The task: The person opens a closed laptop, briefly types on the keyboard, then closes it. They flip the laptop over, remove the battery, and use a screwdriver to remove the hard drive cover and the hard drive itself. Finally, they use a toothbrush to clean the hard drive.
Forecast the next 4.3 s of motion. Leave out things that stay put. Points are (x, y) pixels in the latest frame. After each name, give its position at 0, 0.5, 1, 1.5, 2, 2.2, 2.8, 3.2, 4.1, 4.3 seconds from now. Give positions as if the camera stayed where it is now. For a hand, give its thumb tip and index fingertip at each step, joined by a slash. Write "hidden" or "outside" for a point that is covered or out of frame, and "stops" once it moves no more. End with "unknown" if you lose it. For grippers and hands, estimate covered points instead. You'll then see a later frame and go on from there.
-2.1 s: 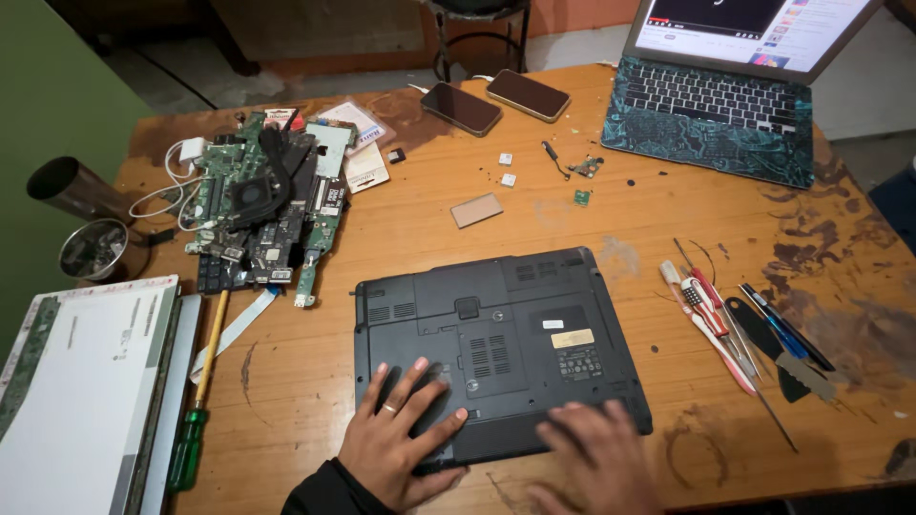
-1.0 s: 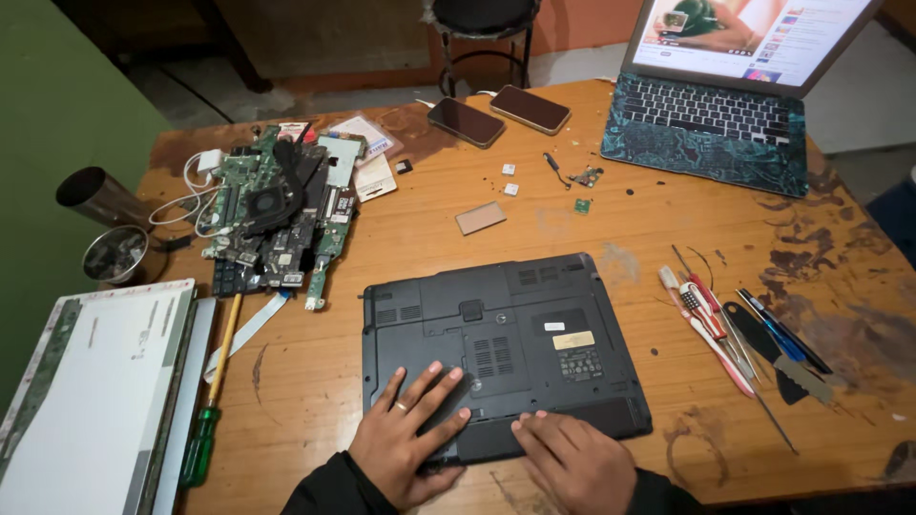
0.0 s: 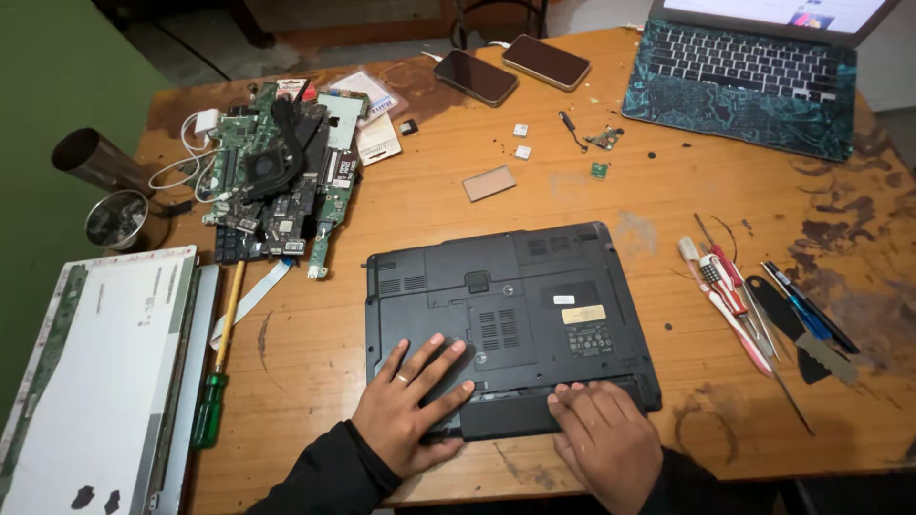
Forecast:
black laptop battery with blue label: (547, 413) (548, 412) (548, 415) (550, 426) (556, 424) (556, 425) (554, 424) (563, 439) (518, 284) (516, 292)
left hand: (456, 443)/(470, 385) (455, 440)/(468, 384) (455, 440)/(468, 382) (456, 444)/(469, 384) (457, 441)/(471, 380) (455, 441)/(467, 380) (479, 452)/(469, 406) (481, 465)/(472, 426) (431, 274)/(428, 303) (427, 282)/(430, 305)
right hand: (558, 434)/(555, 395) (559, 433)/(547, 386) (562, 440)/(546, 391) (569, 461)/(546, 405) (577, 457)/(547, 401) (561, 457)/(541, 400) (617, 443)/(623, 387) (617, 454)/(621, 400) (591, 255)/(577, 245) (587, 273)/(573, 260)

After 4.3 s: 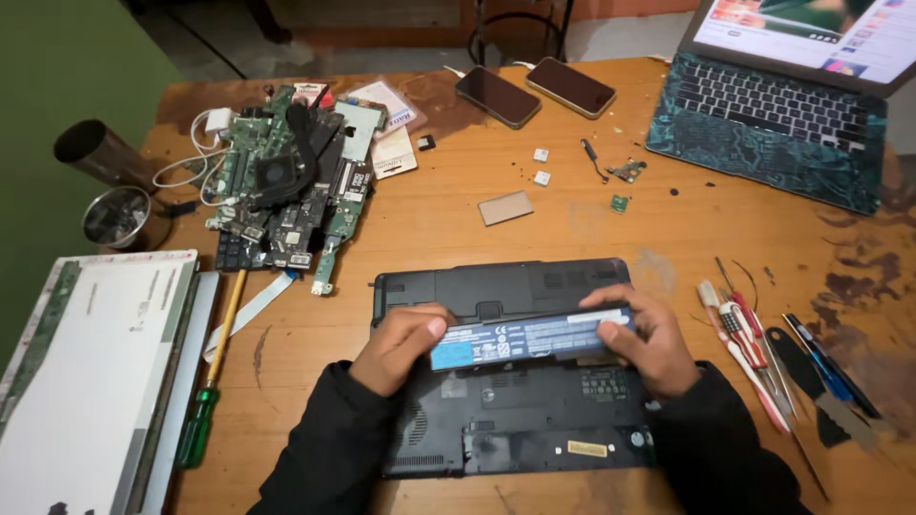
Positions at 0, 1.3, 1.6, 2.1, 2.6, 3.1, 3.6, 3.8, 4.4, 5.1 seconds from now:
left hand: (438, 325)/(439, 346) (449, 354)/(435, 329) (449, 355)/(436, 332) (447, 355)/(434, 332) (449, 355)/(432, 338) (449, 353)/(435, 336) (453, 357)/(437, 338) (449, 367)/(448, 347) stops
right hand: (604, 326)/(589, 308) (577, 367)/(571, 292) (574, 363)/(567, 301) (571, 364)/(567, 304) (571, 364)/(567, 305) (571, 362)/(567, 304) (577, 358)/(579, 300) (579, 366)/(585, 315) (579, 377)/(585, 325) (576, 374)/(584, 321)

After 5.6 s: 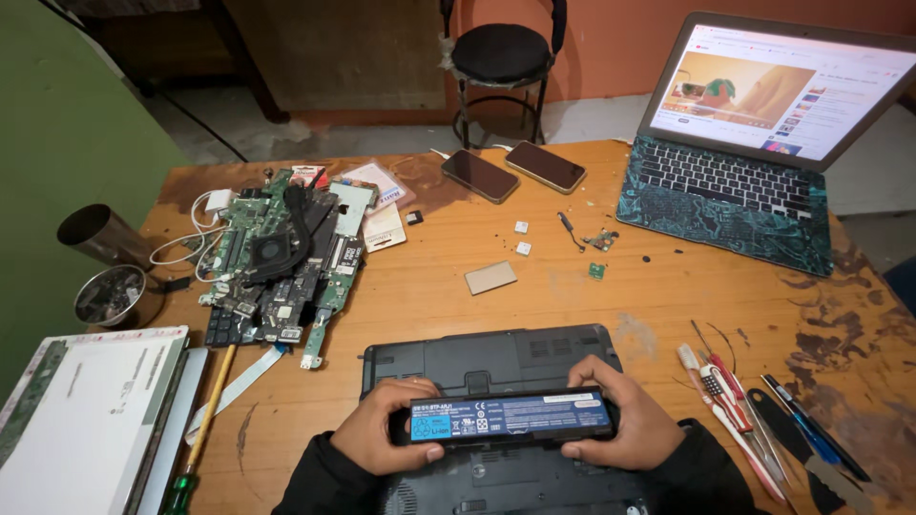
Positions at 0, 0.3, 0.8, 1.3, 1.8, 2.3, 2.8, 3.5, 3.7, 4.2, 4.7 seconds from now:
black laptop battery with blue label: (510, 416) (511, 417) (503, 434) (504, 435) (505, 433) (507, 435) (505, 432) (507, 434) (508, 434) (501, 434) (499, 434)
left hand: (438, 455)/(436, 430) (439, 452)/(439, 421) (437, 462)/(430, 433) (439, 462)/(432, 432) (442, 461)/(434, 431) (441, 465)/(434, 434) (441, 463)/(433, 430) (441, 466)/(428, 432) (442, 467)/(428, 433) (435, 479)/(427, 440) (431, 482)/(424, 440)
right hand: (568, 451)/(573, 395) (566, 453)/(572, 396) (581, 448)/(587, 391) (655, 257)/(700, 232) (660, 245)/(713, 217) (560, 404)/(552, 353) (552, 444)/(541, 378) (565, 484)/(545, 396) (565, 484)/(544, 398) (570, 459)/(563, 402) (569, 457)/(563, 404)

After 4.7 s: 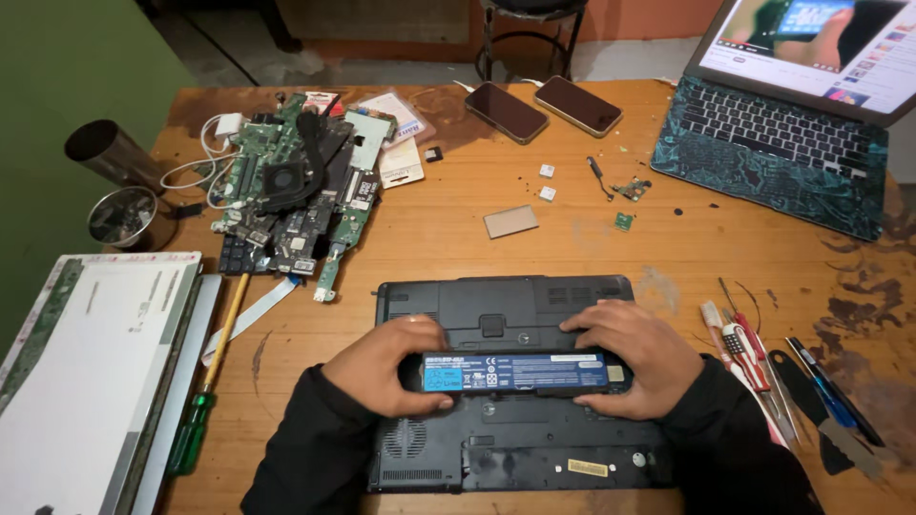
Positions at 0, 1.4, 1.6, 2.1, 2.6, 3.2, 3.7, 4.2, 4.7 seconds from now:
left hand: (446, 411)/(440, 372) (440, 419)/(438, 372) (442, 416)/(437, 370) (428, 376)/(432, 367) (429, 371)/(436, 363) (431, 370)/(436, 363) (431, 369)/(436, 364) (428, 384)/(442, 358) (442, 404)/(442, 358)
right hand: (583, 399)/(582, 348) (743, 246)/(772, 232) (789, 168)/(845, 163) (768, 111)/(842, 91) (766, 117)/(865, 82) (753, 120)/(851, 90) (748, 118)/(844, 79) (761, 134)/(835, 100) (684, 303)/(687, 233)

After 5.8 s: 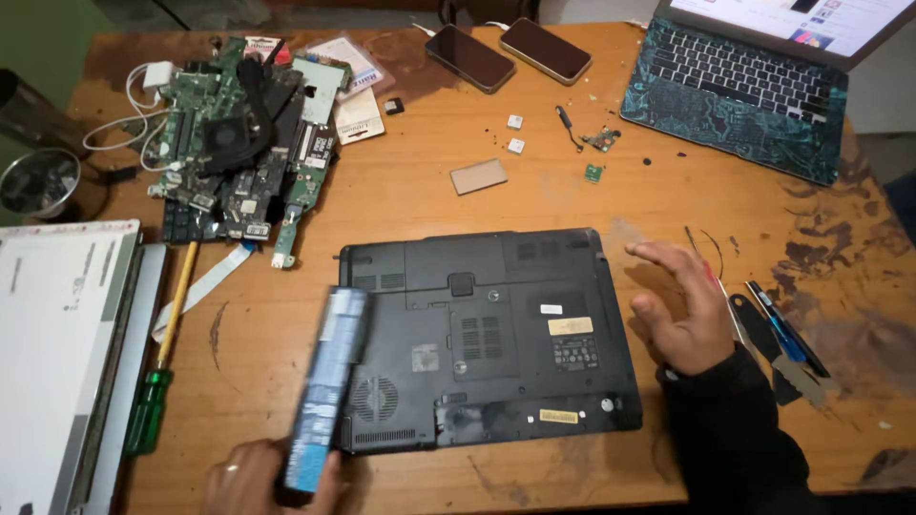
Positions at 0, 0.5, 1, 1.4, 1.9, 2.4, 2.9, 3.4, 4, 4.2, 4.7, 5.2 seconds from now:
black laptop battery with blue label: (325, 391) (271, 372) stops
red and white screwdriver: (704, 299) (704, 299) (704, 299) (704, 299) (704, 299) (709, 293) (653, 257) (581, 209) (534, 219) (533, 211) (499, 198) (522, 227)
left hand: (332, 455)/(292, 451) (216, 445)/(158, 458) (63, 434)/(86, 406) (294, 293)/(299, 290) (418, 220)/(407, 219) (397, 214)/(388, 218) (402, 222)/(393, 225) (473, 274)/(474, 262) (502, 285)/(484, 276) (508, 284)/(484, 272) (497, 274)/(491, 269) (502, 277)/(491, 269)

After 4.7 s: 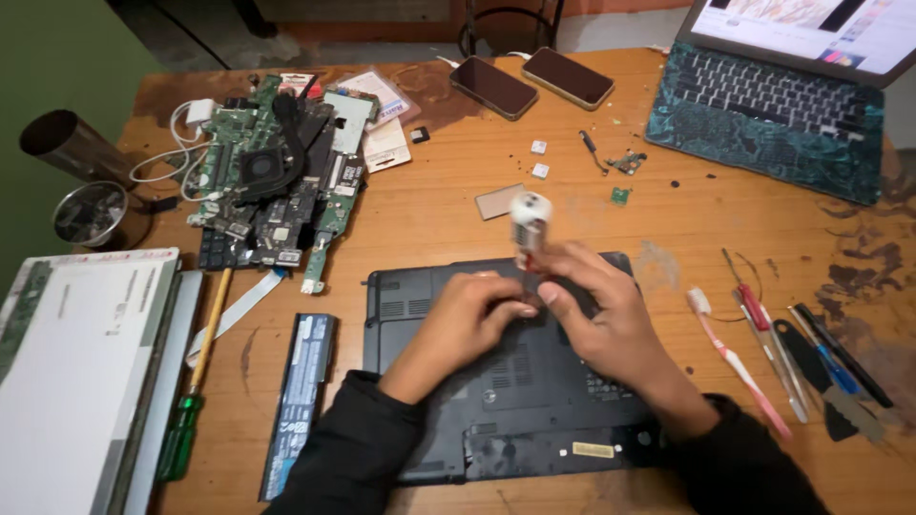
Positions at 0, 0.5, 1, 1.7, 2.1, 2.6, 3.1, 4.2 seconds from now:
red and white screwdriver: (530, 232) (554, 259) (554, 263) (542, 251) (549, 260) (543, 261) (540, 266) (553, 272)
right hand: (544, 291)/(536, 265) (540, 284)/(526, 266) (536, 295)/(529, 277) (538, 289)/(530, 276) (536, 287)/(534, 283) (531, 295)/(530, 286) (527, 307)/(529, 290) (538, 294)/(527, 293)

